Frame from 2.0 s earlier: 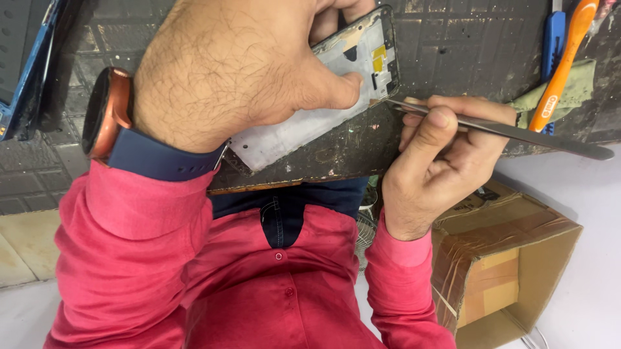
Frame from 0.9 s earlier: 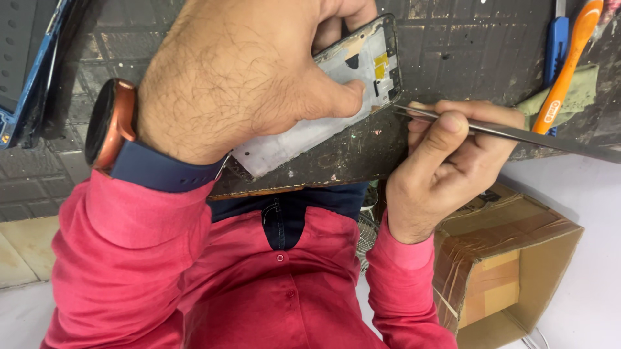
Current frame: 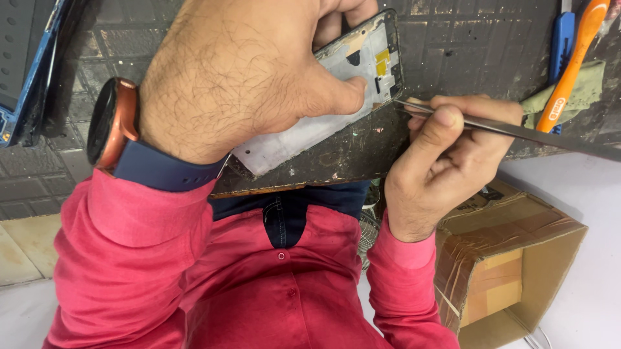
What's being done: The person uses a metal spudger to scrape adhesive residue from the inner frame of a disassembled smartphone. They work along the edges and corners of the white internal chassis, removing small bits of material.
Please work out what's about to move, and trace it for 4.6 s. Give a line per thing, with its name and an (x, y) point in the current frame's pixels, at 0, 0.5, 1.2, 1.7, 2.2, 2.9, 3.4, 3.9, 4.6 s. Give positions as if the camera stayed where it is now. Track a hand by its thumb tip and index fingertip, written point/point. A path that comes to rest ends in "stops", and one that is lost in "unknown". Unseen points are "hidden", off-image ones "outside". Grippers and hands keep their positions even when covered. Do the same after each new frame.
white smartphone chassis: (318, 118) (319, 118) (316, 118) (321, 119) (318, 120) (297, 112) (300, 114) (302, 117) (306, 116)
metal tweezers (scraping tool): (512, 131) (511, 128) (491, 126) (509, 144) (511, 146) (478, 146) (476, 150) (474, 135) (445, 145)
left hand: (351, 88)/(337, 38) (353, 87)/(340, 35) (354, 85)/(342, 31) (353, 90)/(342, 34) (355, 90)/(351, 37) (343, 96)/(338, 51) (345, 99)/(341, 57) (350, 98)/(340, 54) (349, 98)/(336, 57)
right hand: (451, 105)/(444, 110) (437, 105)/(431, 110) (432, 104)/(426, 111) (444, 109)/(439, 112) (448, 115)/(441, 111) (435, 130)/(438, 129) (436, 130)/(441, 132) (423, 123)/(423, 121) (398, 136)/(392, 138)

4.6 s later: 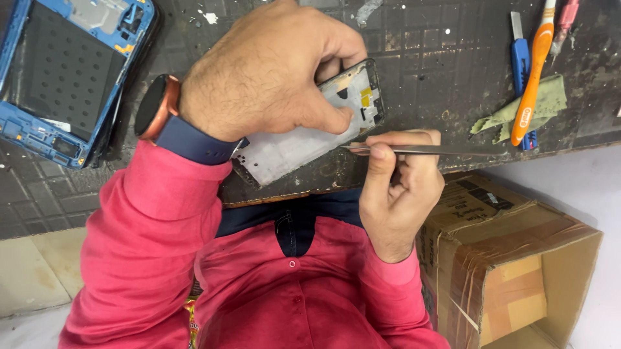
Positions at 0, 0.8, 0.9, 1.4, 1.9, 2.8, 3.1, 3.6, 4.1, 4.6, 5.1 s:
metal tweezers (scraping tool): (423, 149) (395, 166) (435, 151) (365, 178) (405, 167) (404, 183) (401, 174) (404, 170) (357, 184) (379, 174) (390, 163)
left hand: (339, 115)/(326, 85) (345, 119)/(331, 80) (338, 118)/(327, 84) (338, 117)/(326, 82) (338, 118)/(322, 82) (341, 116)/(327, 83) (339, 117)/(328, 82) (338, 117)/(327, 82) (337, 118)/(326, 83) (337, 115)/(319, 79) (337, 108)/(320, 73)
right hand: (383, 144)/(380, 147) (359, 148)/(355, 152) (377, 143)/(369, 148) (342, 155)/(334, 158) (338, 155)/(328, 161) (353, 167)/(349, 167) (350, 159)/(349, 159) (353, 155)/(351, 157) (326, 151)/(325, 156) (323, 163)/(320, 166) (326, 157)/(322, 161)

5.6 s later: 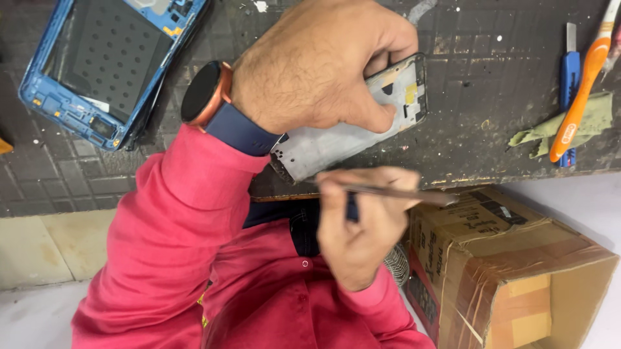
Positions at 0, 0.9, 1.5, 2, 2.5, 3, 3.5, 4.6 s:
white smartphone chassis: (346, 128) (347, 128) (348, 132) (348, 127) (400, 81) (337, 82) (324, 82) (322, 84)
metal tweezers (scraping tool): (383, 191) (412, 183) (461, 152) (502, 169) (527, 180) (475, 162) (470, 170) (472, 176)
left hand: (385, 114)/(372, 75) (384, 116)/(372, 77) (386, 116)/(377, 75) (388, 117)/(381, 79) (416, 37)/(398, 10) (336, 51)/(333, 37) (348, 83)/(318, 24) (348, 80)/(321, 31)
right hand: (337, 173)/(334, 177) (354, 163)/(350, 169) (392, 141)/(387, 157) (453, 146)/(435, 145) (481, 166)/(482, 153) (433, 157)/(441, 152) (431, 158)/(439, 157) (428, 156)/(432, 158)

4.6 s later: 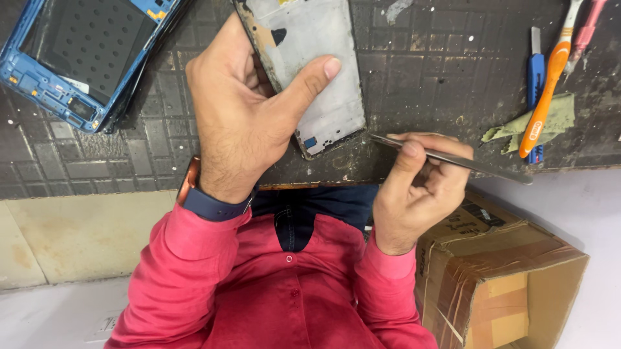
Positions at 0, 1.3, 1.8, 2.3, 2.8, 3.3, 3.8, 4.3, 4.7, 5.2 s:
white smartphone chassis: (307, 64) (314, 73) (316, 73) (314, 71) (310, 71) (301, 105) (301, 105) (303, 107) (304, 106) (298, 106)
metal tweezers (scraping tool): (449, 159) (414, 193) (395, 201) (405, 208) (404, 206) (424, 216) (421, 219) (383, 228) (413, 227) (408, 223)
left hand: (331, 60)/(305, 11) (326, 48)/(291, 21) (330, 49)/(293, 18) (329, 46)/(293, 11) (321, 48)/(285, 10) (315, 92)/(284, 54) stops
right hand: (409, 140)/(412, 144) (378, 160)/(395, 156) (371, 169)/(387, 169) (375, 175)/(396, 173) (376, 172)/(391, 170) (389, 191)/(409, 186) (385, 191)/(404, 185) (366, 186)/(380, 193) (378, 196)/(401, 192) (372, 190)/(392, 188)

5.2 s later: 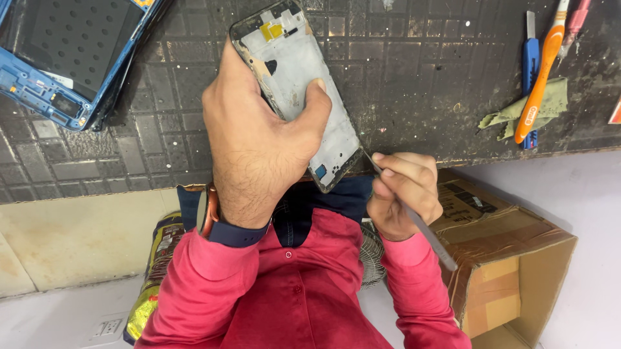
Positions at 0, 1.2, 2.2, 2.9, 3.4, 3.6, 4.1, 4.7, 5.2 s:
white smartphone chassis: (296, 92) (296, 89) (298, 91) (299, 89) (303, 97) (304, 92) stops
metal tweezers (scraping tool): (408, 208) (442, 167) (401, 199) (396, 202) (389, 202) (378, 190) (391, 196) (395, 199) (388, 190)
left hand: (313, 77)/(280, 38) (316, 76)/(279, 34) (318, 74)/(281, 33) (317, 77)/(281, 34) (321, 76)/(291, 36) (321, 77)/(289, 39) (324, 79)/(292, 45) (323, 75)/(294, 31) (323, 75)/(292, 33)
right hand: (372, 177)/(391, 174) (388, 157)/(407, 149) (365, 158)/(380, 154) (367, 167)/(387, 176) (362, 158)/(375, 172) (356, 149)/(372, 167) (361, 154)/(381, 171) stops

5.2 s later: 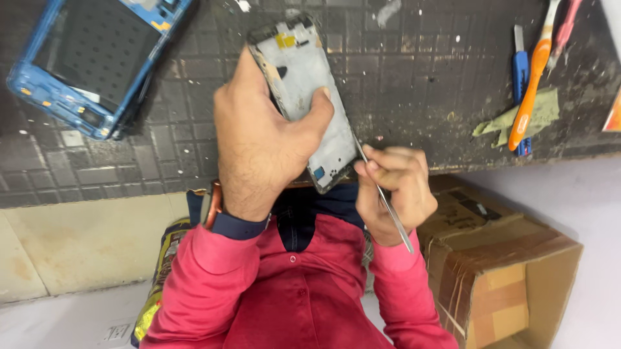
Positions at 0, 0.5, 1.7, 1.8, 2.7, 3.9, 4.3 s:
white smartphone chassis: (305, 100) (306, 106) (303, 105) (302, 106) (302, 109) (334, 123) (350, 147)
metal tweezers (scraping tool): (382, 194) (390, 211) (371, 170) (366, 171) (488, 225) (439, 167) (400, 147)
left hand: (319, 88)/(290, 52) (320, 87)/(292, 48) (320, 100)/(290, 56) (320, 100)/(289, 56) (321, 101)/(290, 54) (338, 132)/(281, 47) (361, 147)/(338, 90)
right hand: (359, 159)/(375, 174) (362, 164)/(380, 181) (356, 152)/(366, 152) (355, 151)/(366, 153) (466, 180)/(439, 198) (396, 133)/(417, 131) (394, 132)/(400, 122)

